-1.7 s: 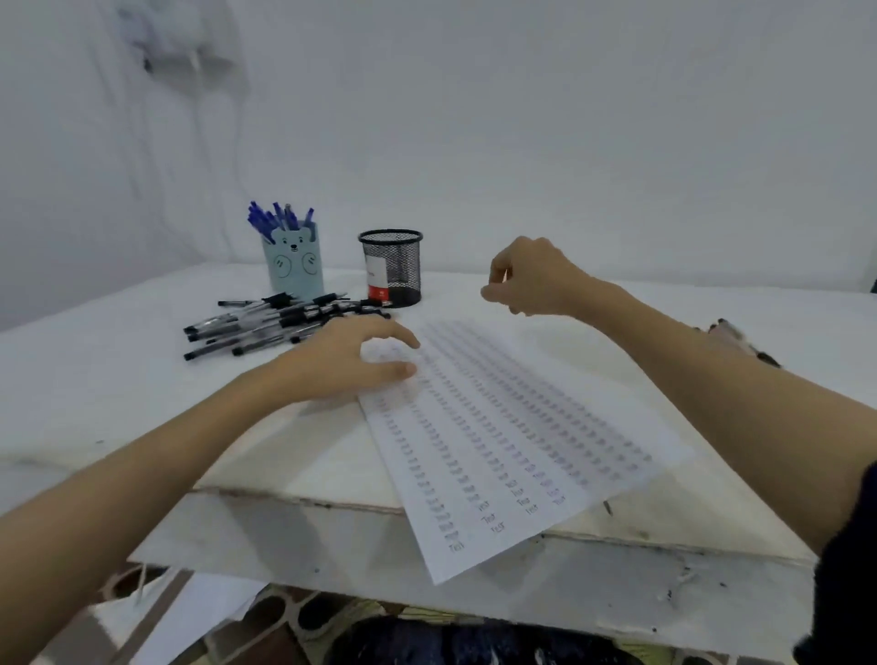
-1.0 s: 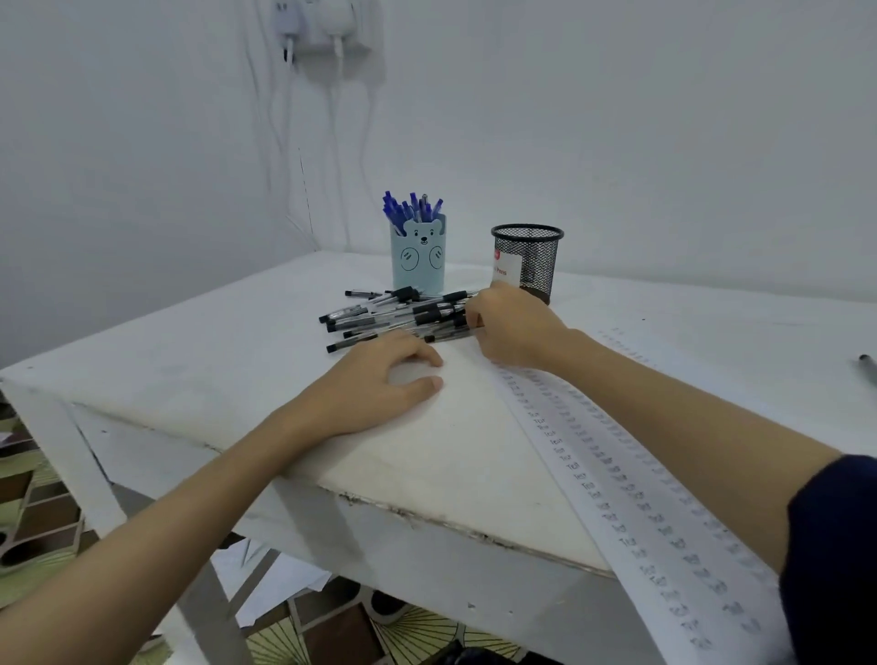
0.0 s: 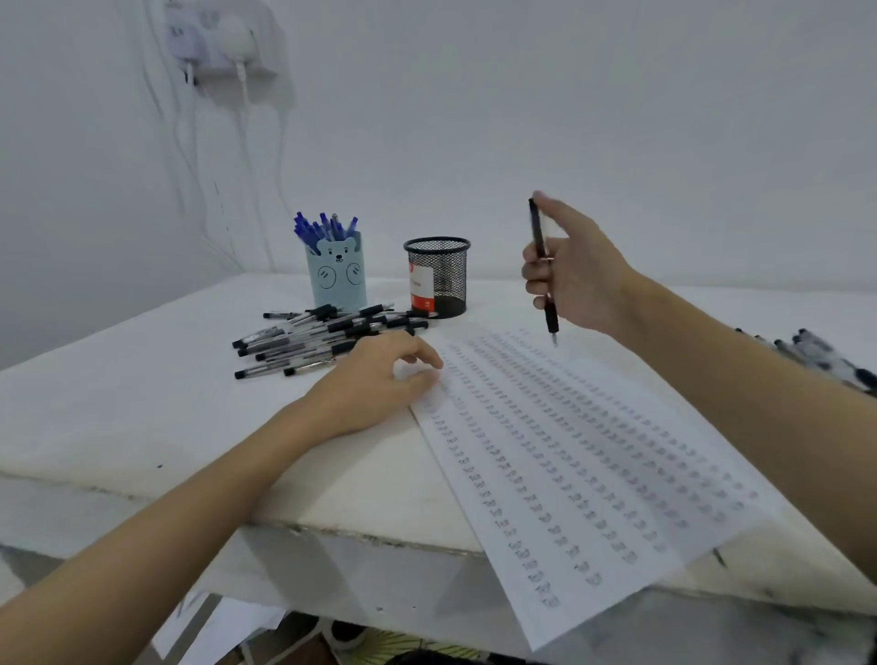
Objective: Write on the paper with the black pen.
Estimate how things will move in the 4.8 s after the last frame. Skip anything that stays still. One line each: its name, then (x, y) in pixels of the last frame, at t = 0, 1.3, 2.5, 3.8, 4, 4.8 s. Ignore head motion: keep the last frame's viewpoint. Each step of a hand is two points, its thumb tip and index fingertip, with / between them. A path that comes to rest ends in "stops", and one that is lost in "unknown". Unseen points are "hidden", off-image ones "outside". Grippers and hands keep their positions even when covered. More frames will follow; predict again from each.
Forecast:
black click pen: (543, 267) (606, 258) (604, 281) (608, 278) (594, 291) (612, 326)
paper sheet with handwriting: (575, 459) (551, 450) (555, 453) (560, 449) (562, 448) (573, 446)
left hand: (438, 367)/(445, 363) (543, 368)/(544, 344) stops
right hand: (520, 211)/(534, 262) (555, 288)/(563, 311) (569, 321)/(578, 323) (563, 303)/(576, 315) (573, 278)/(591, 298) (596, 319)/(604, 320)

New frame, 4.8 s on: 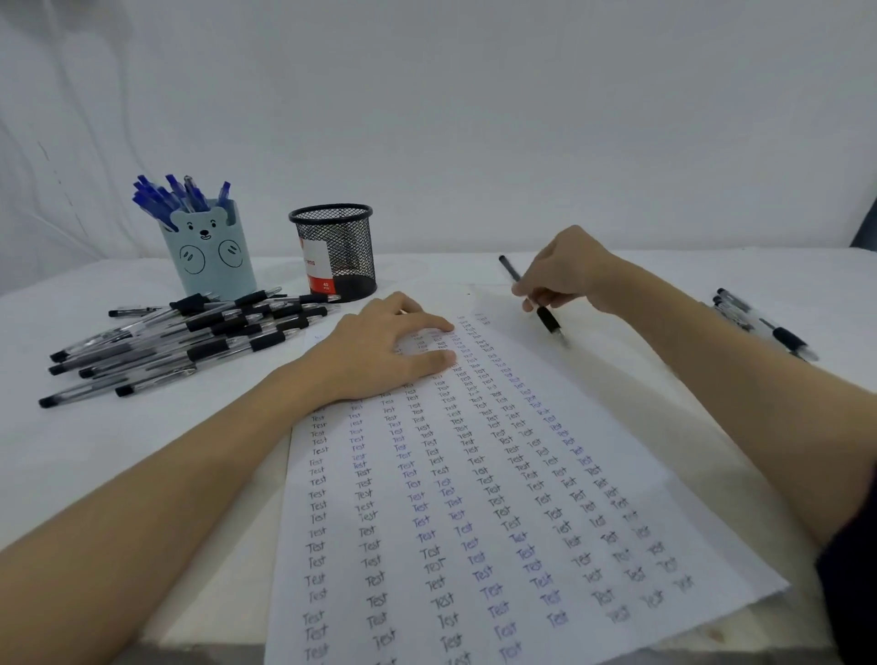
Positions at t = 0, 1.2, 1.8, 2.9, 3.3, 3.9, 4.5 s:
black click pen: (532, 299) hidden hidden hidden (634, 329) stops
black click pen: hidden (191, 351) (300, 256) (521, 242) stops
paper sheet with handwriting: (473, 473) (273, 577) (273, 577) (469, 461) (460, 460) stops
left hand: (457, 353)/(459, 328) (124, 428)/(152, 412) (206, 382)/(228, 381) (447, 325)/(451, 314) stops
right hand: (516, 292)/(524, 292) (212, 328)/(206, 330) (309, 301)/(304, 276) (488, 211)/(472, 274) (480, 278)/(490, 298) (499, 297)/(505, 296) (502, 294)/(508, 294)

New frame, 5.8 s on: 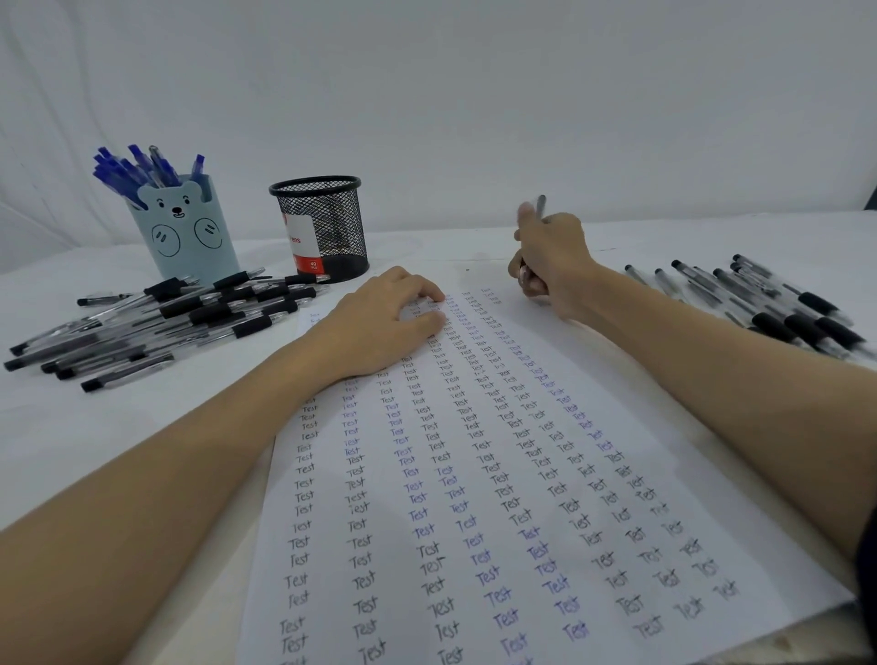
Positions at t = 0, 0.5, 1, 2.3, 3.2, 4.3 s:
black click pen: (537, 233) (544, 245) (614, 294) hidden hidden (649, 287)
black click pen: (180, 355) (180, 355) (180, 355) (151, 361) (498, 195) (530, 219)
paper sheet with handwriting: (466, 452) (466, 453) (462, 454) (461, 439) (473, 436) (448, 446)
left hand: (444, 310)/(448, 293) (445, 309)/(447, 293) (445, 309)/(449, 294) (58, 423)/(90, 401) (338, 328)/(363, 326) (453, 301)/(460, 294)
right hand: (526, 206)/(523, 237) (537, 216)/(516, 238) (597, 279)/(612, 269) (192, 347)/(180, 347) (494, 78)/(524, 172) (492, 257)/(499, 278)

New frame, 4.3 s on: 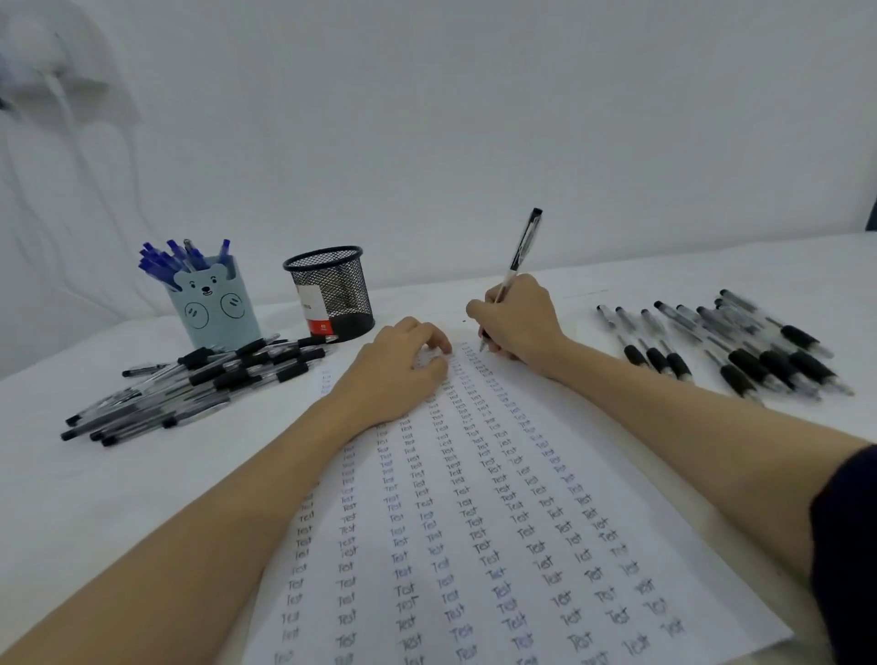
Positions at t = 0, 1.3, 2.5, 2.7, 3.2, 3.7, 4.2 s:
black click pen: (511, 276) (513, 277) (516, 293) (511, 306) (532, 289) (642, 329) (675, 345)
paper sheet with handwriting: (452, 494) (463, 499) (460, 497) (460, 494) (458, 492) (482, 501) (491, 482)
left hand: (447, 354)/(454, 347) (447, 352)/(453, 350) (447, 353)/(453, 350) (449, 353)/(453, 351) (448, 353)/(452, 351) (507, 384)/(507, 350) (434, 359)/(442, 346)
right hand: (481, 311)/(487, 330) (505, 320)/(508, 315) (513, 262)/(521, 292) (512, 281)/(499, 297) (514, 273)/(516, 287) (623, 318)/(637, 309) (563, 271)/(567, 279)

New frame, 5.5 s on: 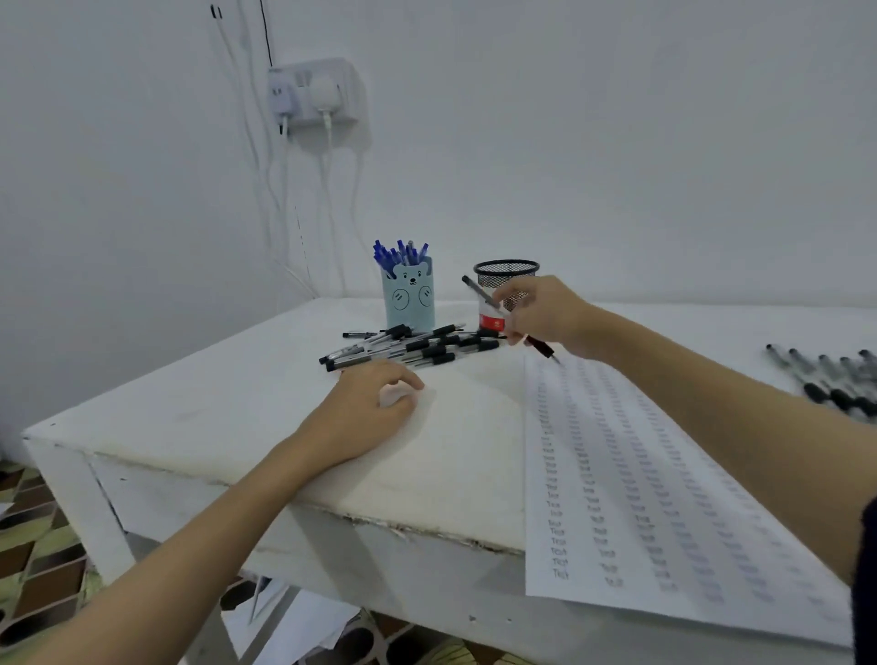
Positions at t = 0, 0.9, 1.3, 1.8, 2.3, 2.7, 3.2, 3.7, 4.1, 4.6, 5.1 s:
black click pen: (511, 318) (759, 311) (765, 313) (755, 319) (763, 313) (756, 315) (758, 315) (754, 330) (750, 336) (783, 322) (787, 324)
paper sheet with handwriting: (644, 473) (665, 508) (658, 512) (659, 516) (660, 515) (659, 518) (657, 520) (656, 520) (654, 515) (649, 514) (646, 511)
left hand: (412, 391)/(426, 386) (631, 375)/(631, 380) (660, 380)/(674, 370) stops
right hand: (512, 322)/(491, 311) (731, 271)/(696, 338) (701, 323)/(708, 361) (706, 366)/(725, 373) (715, 363)/(733, 368) (715, 362)/(731, 366) (718, 362)/(731, 365) (712, 325)/(740, 338) (735, 315)/(729, 331) (755, 291)/(751, 322) (757, 296)/(746, 332)

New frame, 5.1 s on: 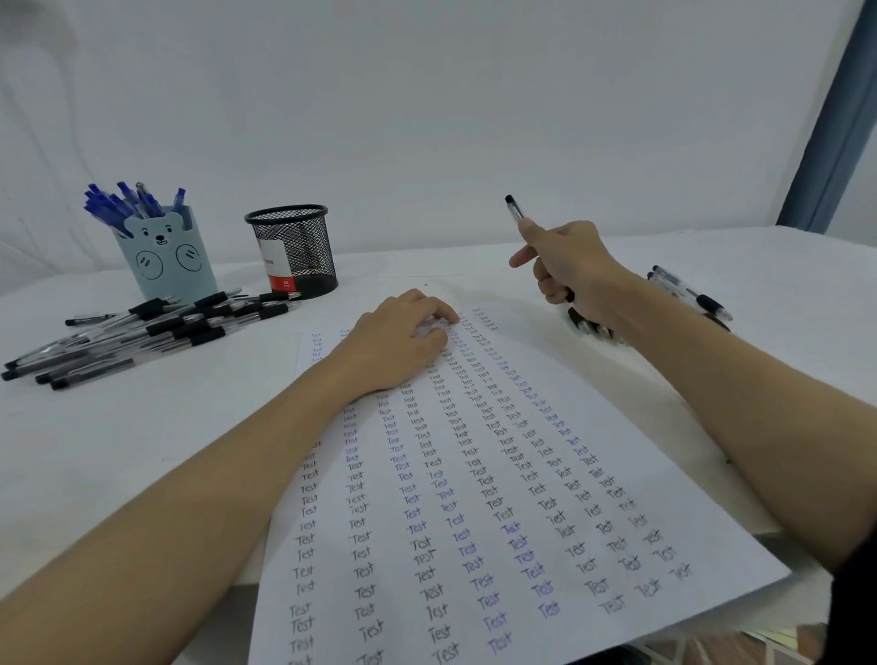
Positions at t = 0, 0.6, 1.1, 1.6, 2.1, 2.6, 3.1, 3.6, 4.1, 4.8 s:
black click pen: (543, 252) (611, 301) (607, 308) hidden hidden hidden hidden hidden hidden hidden
black click pen: hidden hidden hidden (148, 327) (92, 337) (309, 235) (579, 207) (574, 228) (537, 242) (540, 246)
paper sheet with handwriting: (455, 455) (448, 443) (457, 427) (461, 430) (461, 430) (461, 430) (447, 412) (445, 425) (454, 441) (457, 450)
left hand: (443, 327)/(460, 318) (475, 334)/(472, 320) (409, 322)/(426, 311) (51, 404)/(92, 390) (29, 419)/(69, 397) (198, 369)/(223, 365) (409, 355)/(416, 335) (413, 345)/(412, 341) (467, 328)/(474, 316) (466, 327)/(474, 315)
right hand: (524, 227)/(517, 264) (598, 292)/(621, 279) (528, 216)/(537, 226) (183, 296)/(183, 302) (149, 323)/(131, 317) (295, 254)/(299, 248) (608, 69)/(598, 220) (534, 159)/(499, 231) (493, 254)/(496, 294) (517, 288)/(520, 292)

